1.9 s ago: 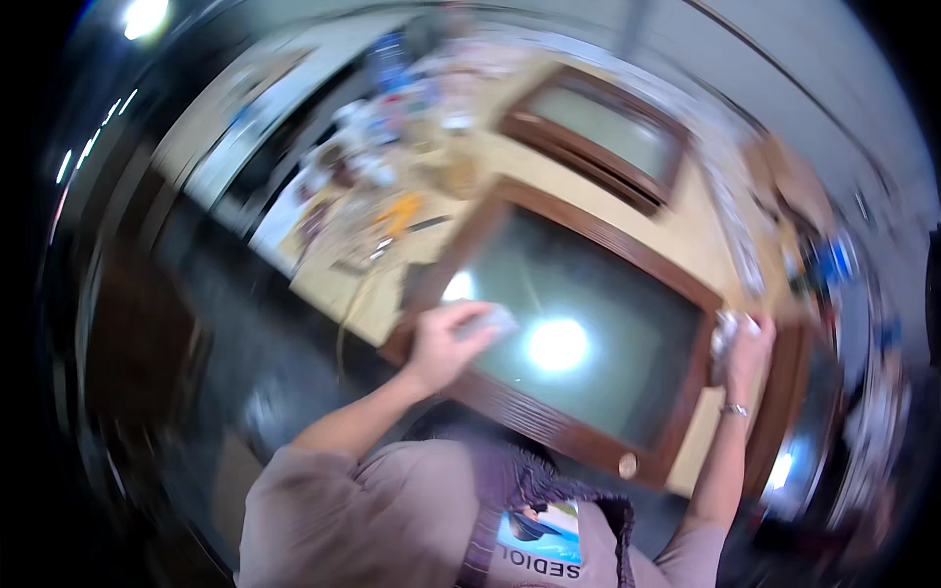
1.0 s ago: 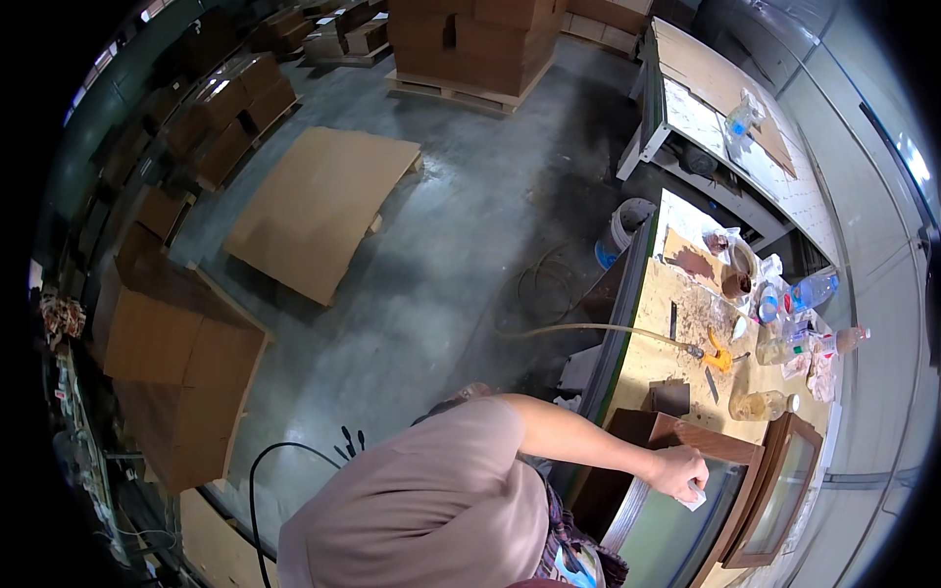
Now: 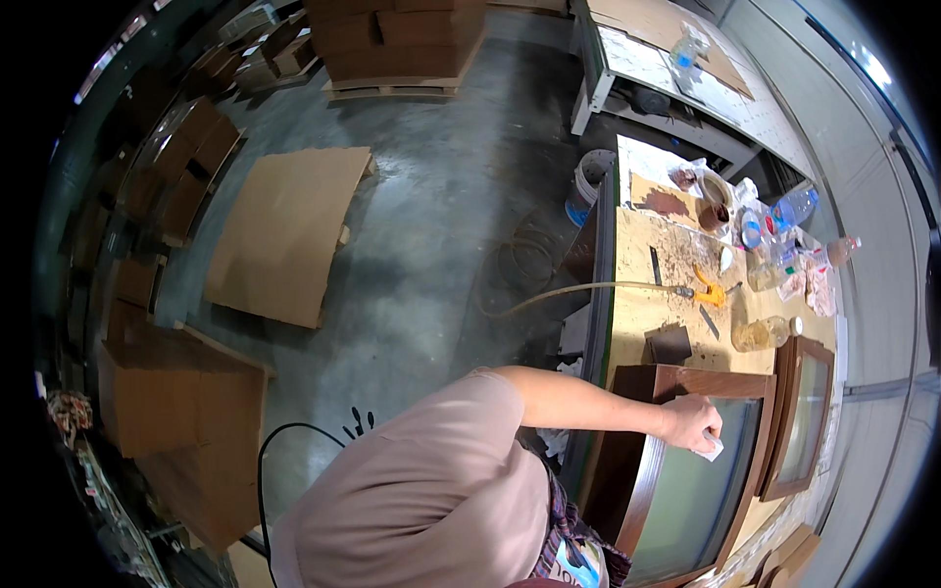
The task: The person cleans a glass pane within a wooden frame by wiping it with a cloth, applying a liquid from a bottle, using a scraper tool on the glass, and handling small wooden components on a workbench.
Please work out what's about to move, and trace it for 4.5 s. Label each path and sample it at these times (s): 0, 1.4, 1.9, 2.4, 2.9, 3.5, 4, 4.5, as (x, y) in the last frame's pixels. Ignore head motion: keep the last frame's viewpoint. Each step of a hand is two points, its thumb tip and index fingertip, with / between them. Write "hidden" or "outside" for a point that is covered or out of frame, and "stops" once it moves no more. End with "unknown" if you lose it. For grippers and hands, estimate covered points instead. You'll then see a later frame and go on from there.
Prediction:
large wood-framed glass door: (697, 482) (697, 482) (697, 482) (697, 482) (697, 482) (663, 466) (667, 471) (680, 485)
stained white cloth: hidden (712, 560) (654, 583) outside (706, 440) (776, 400) (714, 534) (598, 564)
small gray-white scraper: (710, 447) (697, 421) (724, 356) (660, 219) (731, 270) hidden hidden hidden
left hand: (706, 447)/(708, 438) (691, 408)/(700, 403) (713, 337)/(719, 338) (655, 222)/(656, 210) (697, 439)/(706, 448) (755, 418)/(762, 425) (700, 523)/(699, 531) (616, 540)/(597, 549)
right hand: (716, 532)/(705, 533) (709, 565)/(704, 569) (650, 587)/(655, 582) outside (679, 542)/(694, 547) (633, 572)/(614, 581) (639, 578)/(615, 579) outside/(611, 579)

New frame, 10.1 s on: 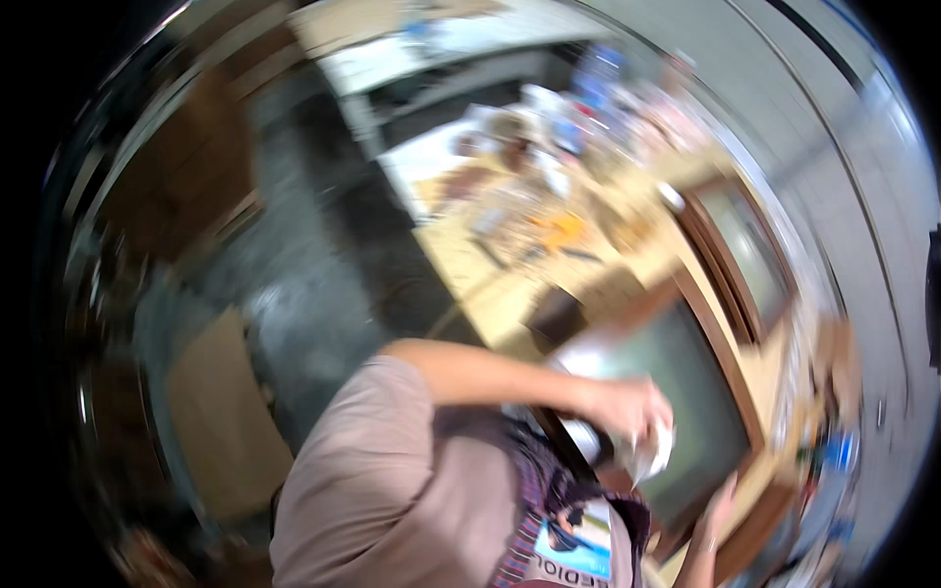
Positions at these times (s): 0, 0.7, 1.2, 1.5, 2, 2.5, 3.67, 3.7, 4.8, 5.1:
large wood-framed glass door: (662, 404) (633, 404) (628, 405) (629, 401) (629, 406) (632, 404) (658, 406) stops
stained white cloth: (648, 445) (717, 335) (649, 293) (635, 304) (631, 360) (660, 349) (620, 325) (600, 314) (547, 264) (552, 263)
white-capped bottle of yellowish liquid: (629, 228) (629, 228) (629, 228) (629, 228) (629, 228) (629, 228) (629, 228) (629, 228) (658, 228) (667, 228)
left hand: (639, 437)/(665, 435) (710, 333)/(720, 335) (628, 314)/(637, 305) (642, 311)/(641, 303) (642, 367)/(639, 355) (672, 351)/(678, 342) (577, 306)/(599, 288) (563, 289)/(588, 270) (554, 222)/(575, 234) (556, 222)/(577, 234)
right hand: (734, 474)/(727, 470) (724, 464)/(712, 483) (723, 463)/(710, 483) (724, 466)/(714, 484) (725, 466)/(712, 487) (724, 464)/(714, 482) (691, 273)/(688, 272) (682, 267)/(682, 267) (600, 240)/(607, 240) (612, 236)/(618, 239)

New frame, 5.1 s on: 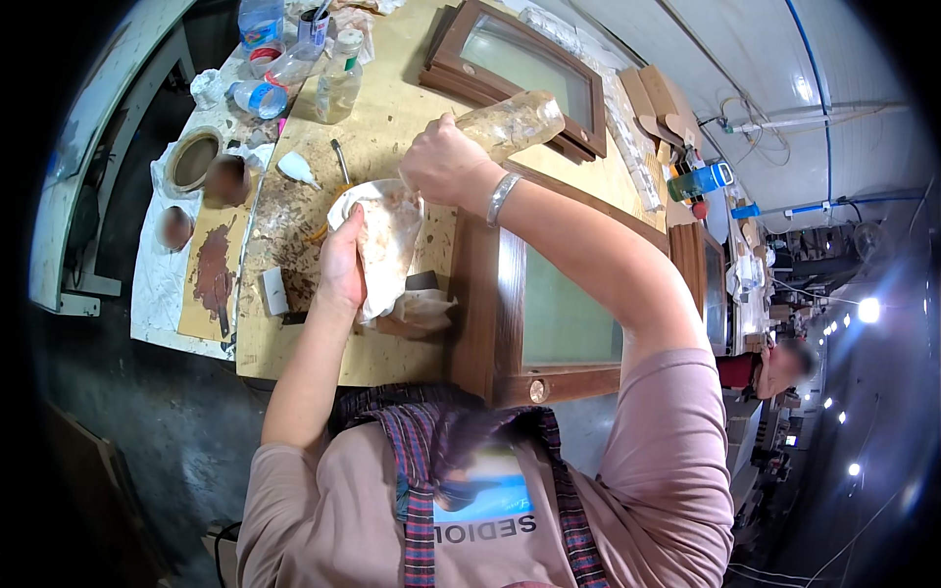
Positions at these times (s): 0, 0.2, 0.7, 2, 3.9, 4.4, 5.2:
large wood-framed glass door: (579, 288) (579, 288) (579, 288) (530, 293) (570, 297) (561, 298) (540, 293)
stained white cloth: (385, 250) (385, 247) (371, 250) (476, 255) (581, 230) (601, 244) (569, 218)
white-capped bottle of yellowish liquid: (493, 132) (488, 132) (408, 131) (445, 134) stops
left hand: (355, 206)/(384, 197) (355, 204)/(383, 195) (344, 213)/(369, 203) (546, 309)/(577, 295) (612, 231)/(623, 231) (616, 238)/(615, 242) (524, 253)/(545, 261)
right hand: (428, 176)/(436, 174) (422, 175)/(430, 174) (386, 117)/(398, 108) (647, 298)/(648, 314) (654, 293)/(645, 311) stops

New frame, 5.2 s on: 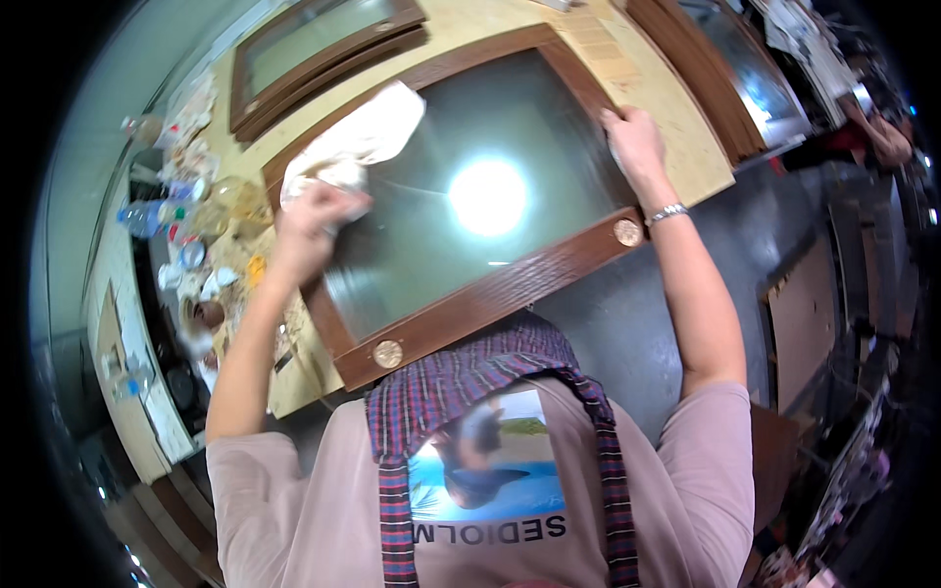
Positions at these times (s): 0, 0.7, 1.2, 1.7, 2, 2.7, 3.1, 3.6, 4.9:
stained white cloth: (356, 144) (350, 291) (443, 309) (256, 281) (341, 161) (323, 161) (269, 164) (273, 172) (316, 132)
left hand: (341, 217)/(364, 205) (326, 285)/(337, 259) (388, 312)/(409, 289) (274, 267)/(281, 245) (327, 205)/(341, 171) (307, 184)/(320, 165) (277, 177)/(277, 163) (290, 157)/(286, 147) (340, 119)/(348, 105)

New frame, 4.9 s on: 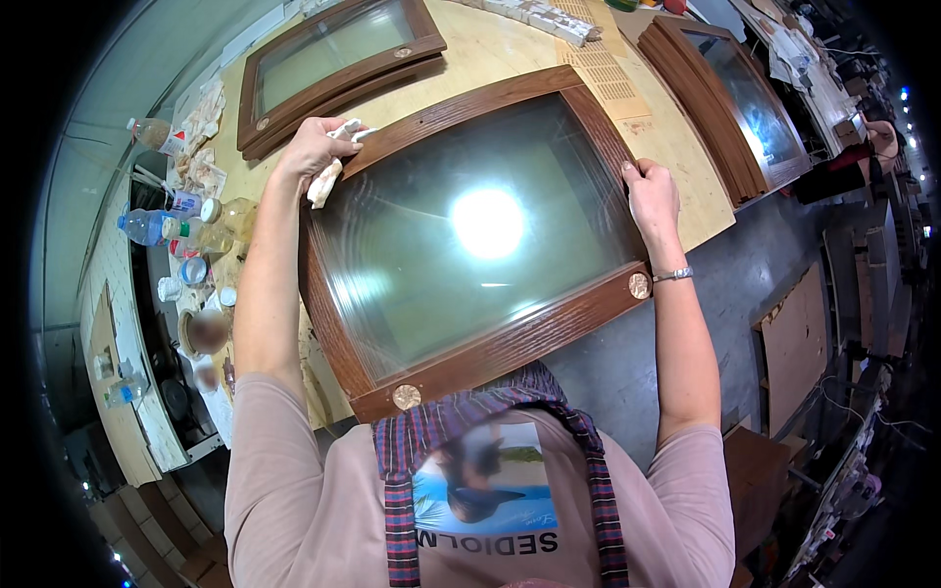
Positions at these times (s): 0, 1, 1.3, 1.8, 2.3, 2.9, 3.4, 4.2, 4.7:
large wood-framed glass door: (473, 238) (486, 227) (504, 220) (503, 221) (503, 222) (497, 226) (488, 228) (483, 220) (470, 227)
stained white cloth: (332, 159) (588, 99) (528, 72) (532, 71) (533, 71) (579, 262) (572, 111) (619, 263) (473, 255)
left hand: (358, 147)/(366, 133) (576, 100)/(591, 100) (548, 78)/(537, 76) (546, 76)/(539, 72) (545, 75)/(539, 72) (585, 200)/(606, 197) (558, 116)/(565, 99) (588, 276)/(621, 263) (457, 303)/(480, 269)

